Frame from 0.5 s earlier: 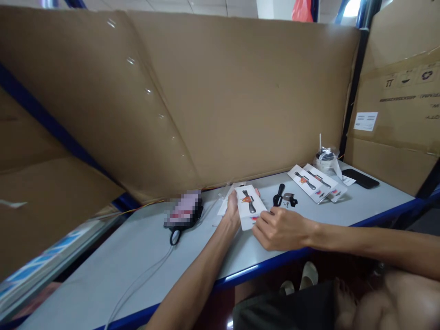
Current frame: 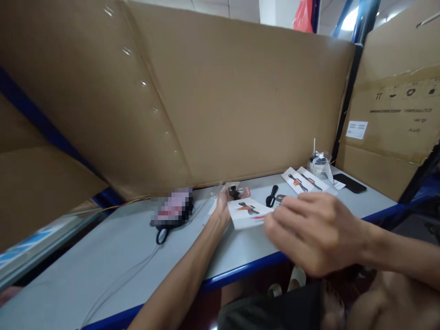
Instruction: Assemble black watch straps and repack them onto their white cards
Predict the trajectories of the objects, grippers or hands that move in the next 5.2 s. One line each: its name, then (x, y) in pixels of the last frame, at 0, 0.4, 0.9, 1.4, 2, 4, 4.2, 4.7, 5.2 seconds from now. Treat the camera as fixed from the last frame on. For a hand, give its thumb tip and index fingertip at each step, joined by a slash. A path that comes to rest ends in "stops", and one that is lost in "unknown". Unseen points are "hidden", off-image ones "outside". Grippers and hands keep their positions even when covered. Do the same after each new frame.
white printed card with yellow back: (248, 213) (240, 188) (286, 186) stops
black watch strap: (235, 192) (238, 193) (241, 196) (247, 197) (258, 196) (275, 198) (276, 198) (271, 190) (268, 189)
clear plastic sleeve: (235, 197) (237, 198) (239, 200) (249, 201) (259, 206) (220, 189) (222, 187) (222, 191) (222, 191)
right hand: (267, 233)/(271, 238) (304, 159)/(293, 170) (302, 188)/(296, 189) (268, 190)/(267, 195) (252, 185)/(256, 196) (274, 187)/(272, 194) (275, 186)/(275, 193) (272, 181)/(270, 188) (266, 184)/(269, 195)

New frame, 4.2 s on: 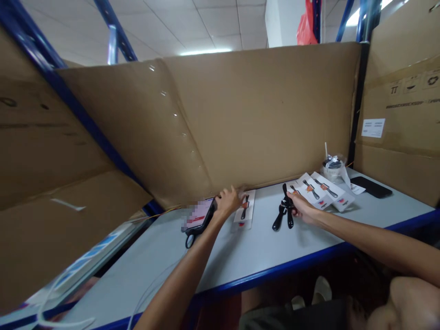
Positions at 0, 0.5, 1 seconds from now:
black watch strap: (288, 205) (282, 197) (280, 196)
left hand: (246, 193)/(236, 189) (283, 198)/(284, 209) (279, 201)/(277, 211)
right hand: (287, 193)/(287, 200) (284, 188)/(282, 195) (277, 191)/(281, 202)

